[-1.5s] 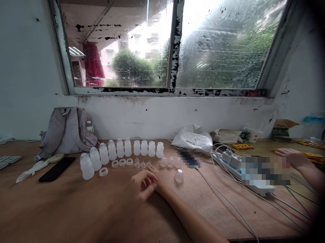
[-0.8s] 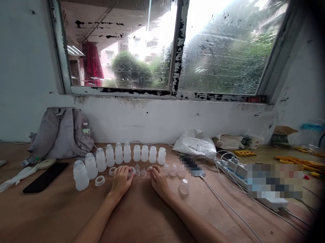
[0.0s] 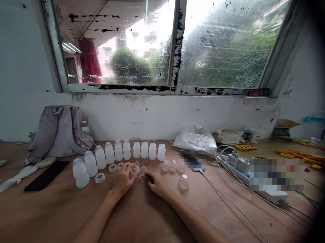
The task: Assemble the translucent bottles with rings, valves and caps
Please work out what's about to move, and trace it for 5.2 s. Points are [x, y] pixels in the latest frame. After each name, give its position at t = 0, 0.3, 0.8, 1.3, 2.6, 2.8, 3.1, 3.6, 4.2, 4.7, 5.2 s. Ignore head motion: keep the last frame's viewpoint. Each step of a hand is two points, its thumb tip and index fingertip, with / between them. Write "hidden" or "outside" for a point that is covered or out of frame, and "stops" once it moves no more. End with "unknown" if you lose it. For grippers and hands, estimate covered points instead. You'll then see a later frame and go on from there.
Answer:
translucent screw ring: [135, 170] [140, 177] [139, 181] [142, 180] [155, 170] [153, 167] [152, 166] [152, 164] [149, 168] stops
clear silicone nipple valve: [143, 178] [141, 179] [139, 181] [142, 180] [155, 172] [154, 169] [154, 168] [154, 163] [153, 168] stops
translucent bottle: [137, 151] [137, 151] [137, 151] [137, 151] [138, 150] [138, 152] [137, 161] [142, 172] [141, 173] stops
left hand: [137, 173]/[137, 165] [142, 181]/[143, 173] [143, 185]/[142, 174] [142, 173]/[143, 175] [140, 149]/[139, 145] [141, 149]/[140, 148] [140, 159]/[140, 154] [145, 178]/[141, 164] [143, 178]/[141, 165] stops
right hand: [150, 181]/[143, 172] [149, 182]/[142, 178] [149, 181]/[143, 178] [146, 180]/[144, 177] [156, 173]/[150, 168] [153, 171]/[150, 161] [156, 165]/[153, 159] [155, 165]/[155, 156] [154, 166]/[153, 163] [155, 167]/[155, 167] [155, 165]/[158, 172]

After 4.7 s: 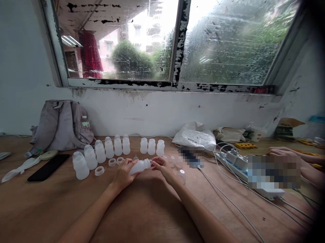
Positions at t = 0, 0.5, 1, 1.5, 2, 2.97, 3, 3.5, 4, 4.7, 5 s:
translucent screw ring: [147, 163] [148, 164] [148, 166] [148, 166] [149, 163] [146, 161] [145, 161] [148, 166] [148, 167] [137, 137] [135, 139]
clear silicone nipple valve: [151, 163] [151, 164] [152, 166] [151, 164] [151, 159] [149, 159] [149, 159] [152, 165] [151, 166] [139, 134] [135, 136]
translucent bottle: [138, 167] [138, 168] [139, 170] [141, 170] [143, 174] [136, 166] [136, 166] [137, 170] [137, 171] [134, 146] [135, 147]
clear dome cap: [182, 176] [182, 176] [182, 176] [182, 176] [182, 176] [156, 157] [154, 158] [153, 164] [152, 165] [138, 133] [135, 135]
left hand: [139, 172]/[138, 160] [140, 172]/[139, 161] [141, 174]/[140, 162] [146, 174]/[145, 169] [148, 174]/[148, 171] [140, 170]/[138, 163] [140, 170]/[138, 163] [140, 172]/[139, 167] [141, 175]/[138, 170] [122, 158]/[121, 153] [120, 162]/[120, 160]
right hand: [153, 161]/[153, 162] [153, 160]/[155, 167] [154, 159]/[157, 169] [150, 161]/[147, 163] [150, 163]/[146, 159] [160, 160]/[157, 153] [159, 161]/[156, 154] [156, 166]/[153, 159] [154, 166]/[151, 161] [138, 136]/[136, 130] [135, 137]/[133, 134]

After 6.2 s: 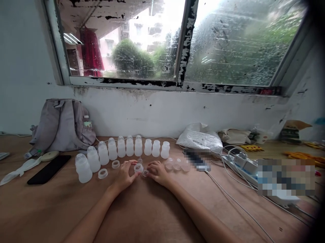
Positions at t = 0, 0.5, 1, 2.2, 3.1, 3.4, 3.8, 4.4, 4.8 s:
translucent screw ring: [139, 168] [145, 176] [144, 174] [147, 171] [148, 171] [146, 172] [135, 163] [139, 165] [139, 165]
clear silicone nipple valve: [145, 173] [146, 176] [145, 175] [147, 174] [147, 173] [143, 172] [132, 163] [136, 166] [136, 166]
translucent bottle: [148, 148] [148, 148] [148, 148] [148, 148] [148, 148] [148, 148] [148, 147] [155, 159] [155, 172]
left hand: [138, 172]/[137, 163] [145, 181]/[145, 169] [145, 177]/[145, 173] [145, 170]/[146, 169] [145, 171]/[147, 167] [144, 169]/[143, 169] [133, 162]/[132, 164] [135, 163]/[132, 167] [136, 163]/[136, 165]
right hand: [147, 174]/[146, 170] [153, 172]/[146, 169] [151, 179]/[143, 171] [149, 171]/[149, 171] [150, 172]/[150, 170] [148, 172]/[146, 167] [150, 151]/[150, 142] [157, 156]/[156, 154] [152, 173]/[156, 159]

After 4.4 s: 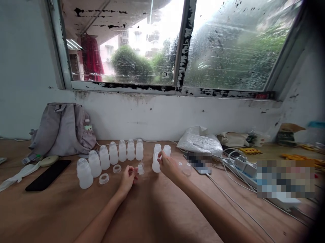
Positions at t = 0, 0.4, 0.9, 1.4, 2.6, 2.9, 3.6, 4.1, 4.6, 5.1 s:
translucent screw ring: [141, 169] [141, 169] [143, 172] [143, 175] [144, 174] [145, 175] [139, 180] [141, 174] [140, 182] [146, 166]
clear silicone nipple valve: [138, 170] [139, 170] [140, 172] [140, 174] [141, 173] [141, 173] [134, 176] [136, 169] [134, 176] [146, 161]
translucent bottle: [157, 163] [158, 176] [156, 175] [156, 178] [157, 178] [157, 179] [150, 188] [151, 188] [151, 198] [150, 182]
left hand: [137, 168]/[134, 171] [138, 168]/[137, 169] [139, 167]/[140, 173] [139, 168]/[138, 177] [141, 169]/[141, 169] [142, 172]/[139, 164] [143, 171]/[144, 173] [142, 170]/[143, 169] [144, 177]/[146, 180] [150, 173]/[153, 173]
right hand: [159, 160]/[158, 158] [155, 177]/[158, 163] [155, 181]/[154, 168] [154, 183]/[152, 171] [154, 183]/[153, 172] [154, 183]/[153, 174] [148, 190]/[149, 185] [150, 183]/[147, 185] [147, 197]/[146, 192] [156, 174]/[152, 178]

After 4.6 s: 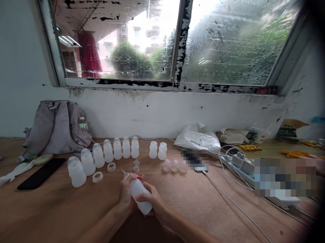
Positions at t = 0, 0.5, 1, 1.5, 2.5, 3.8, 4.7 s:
translucent screw ring: [131, 180] [139, 164] [147, 167] [151, 169] [146, 143] stops
translucent screw ring: [112, 167] [112, 167] [112, 167] [112, 167] [112, 167] [136, 176] [138, 178]
clear silicone nipple valve: [125, 174] [138, 159] [150, 163] [155, 166] [148, 140] [144, 139] [144, 139]
clear silicone nipple valve: [136, 169] [136, 169] [136, 169] [136, 169] [136, 169] [138, 178] [138, 178]
translucent bottle: [141, 197] [142, 180] [140, 178] [141, 178] [144, 151] stops
clear dome cap: [167, 166] [167, 166] [161, 161] [155, 166] [148, 140] [144, 139] [144, 139]
left hand: [136, 176]/[139, 178] [142, 171]/[146, 171] [144, 175]/[141, 169] [146, 179]/[143, 172] [133, 170]/[127, 159] [138, 179]/[138, 171] [141, 182]/[141, 177]
right hand: [138, 196]/[138, 190] [149, 172]/[145, 176] [165, 161]/[166, 158] [157, 166]/[157, 164] [146, 143]/[146, 138] [143, 180]/[141, 176] [148, 178]/[143, 174]

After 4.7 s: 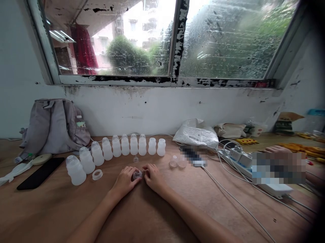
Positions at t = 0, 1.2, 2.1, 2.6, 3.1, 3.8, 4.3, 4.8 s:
translucent screw ring: [137, 175] [144, 171] [146, 172] [142, 173] [131, 165] [129, 168] [133, 170] [137, 170]
clear silicone nipple valve: [138, 175] [143, 173] [145, 174] [140, 173] [129, 165] [126, 168] [129, 169] [133, 168]
translucent bottle: [152, 146] [152, 146] [152, 146] [152, 146] [151, 147] [151, 164] [142, 175] [145, 174]
left hand: [141, 178]/[140, 174] [142, 176]/[143, 170] [143, 174]/[144, 171] [139, 169]/[140, 170] [130, 163]/[130, 163] [128, 162]/[130, 168] [131, 164]/[130, 170] [134, 168]/[135, 165]
right hand: [148, 174]/[143, 170] [146, 171]/[147, 171] [147, 173]/[146, 170] [143, 170]/[144, 166] [152, 145]/[152, 141] [148, 167]/[149, 156] [141, 181]/[139, 166] [145, 180]/[142, 165]

